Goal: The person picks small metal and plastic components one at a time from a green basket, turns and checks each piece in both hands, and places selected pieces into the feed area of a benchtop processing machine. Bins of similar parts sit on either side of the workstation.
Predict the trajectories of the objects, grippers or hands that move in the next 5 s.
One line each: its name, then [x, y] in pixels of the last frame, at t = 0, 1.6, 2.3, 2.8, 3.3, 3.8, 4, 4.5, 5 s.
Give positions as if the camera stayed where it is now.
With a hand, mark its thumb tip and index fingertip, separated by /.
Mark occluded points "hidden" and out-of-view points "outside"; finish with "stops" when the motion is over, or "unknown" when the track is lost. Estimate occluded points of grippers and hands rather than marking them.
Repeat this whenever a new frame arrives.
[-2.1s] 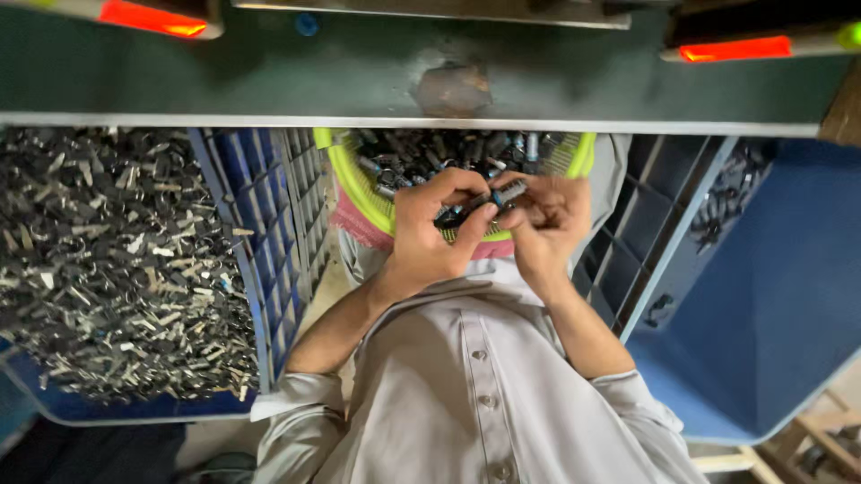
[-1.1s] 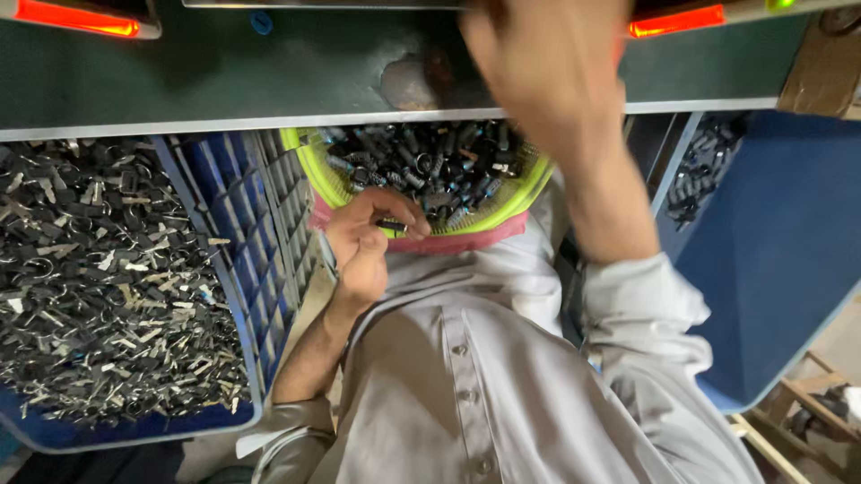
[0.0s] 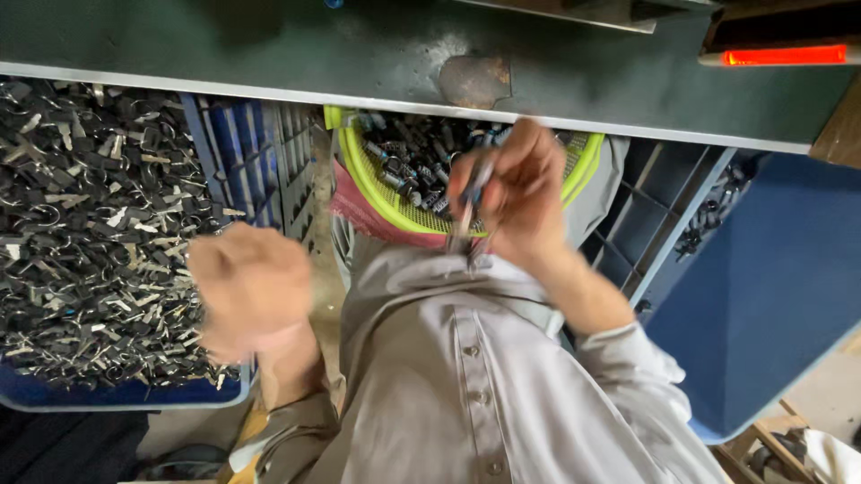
metal lock cylinder with blue end: hidden [440, 192] [514, 175] hidden hidden hidden hidden hidden hidden
black-headed keys on a ring: hidden hidden [436, 269] [432, 215] hidden hidden hidden hidden hidden
left hand: [238, 373]/[225, 307] [469, 198]/[467, 183] [474, 248]/[466, 242] [426, 216]/[439, 209] [437, 232]/[436, 232] [451, 200]/[443, 185] [446, 211]/[440, 197] [473, 192]/[469, 164] [497, 149]/[495, 150]
right hand: [492, 195]/[508, 165] [506, 15]/[510, 15] [503, 178]/[538, 156] outside [560, 28]/[565, 11] [488, 191]/[482, 178] [468, 185]/[502, 172] unknown

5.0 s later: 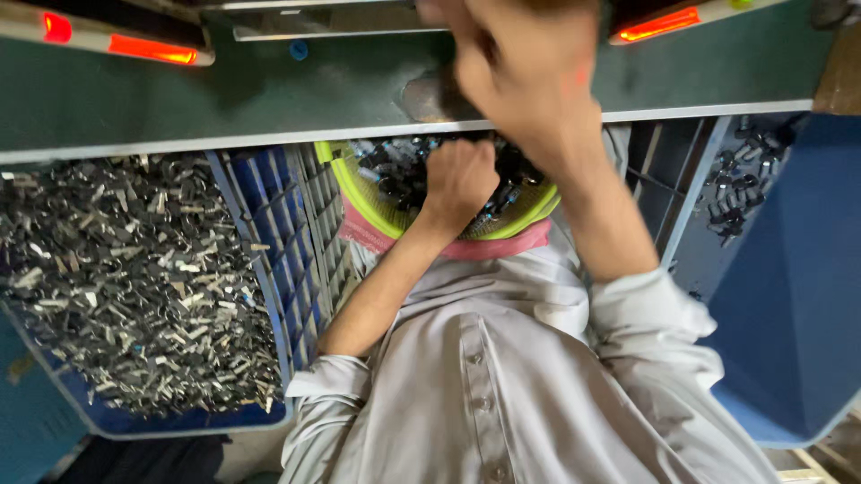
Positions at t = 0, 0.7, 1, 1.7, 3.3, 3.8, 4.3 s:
metal lock cylinder with blue end: hidden [487, 195] [501, 198] [508, 150] hidden hidden hidden
left hand: [492, 155]/[490, 156] [471, 200]/[481, 174] [472, 226]/[465, 204] [433, 210]/[430, 197] [428, 223]/[427, 202] [220, 232]/[308, 231] [480, 164]/[474, 160]

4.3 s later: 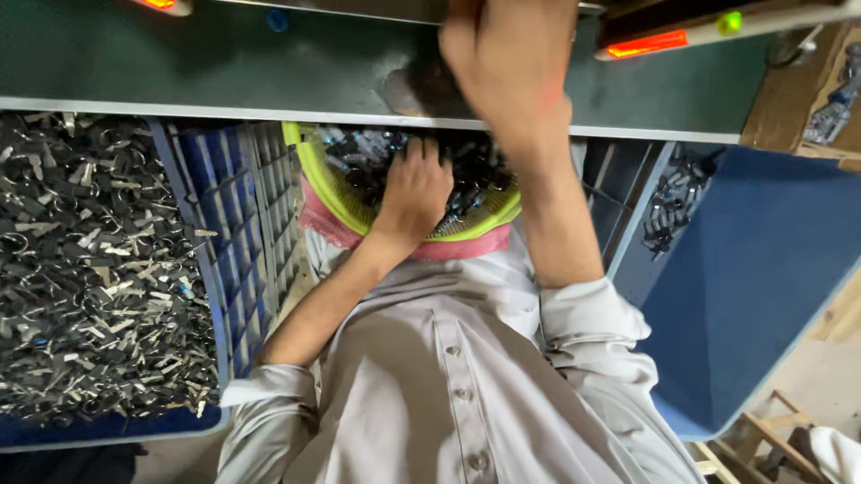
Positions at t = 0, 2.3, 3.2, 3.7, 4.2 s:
left hand: [446, 167]/[441, 163] [393, 204]/[406, 215] [365, 264]/[364, 237] [422, 203]/[415, 193] [443, 153]/[442, 153]

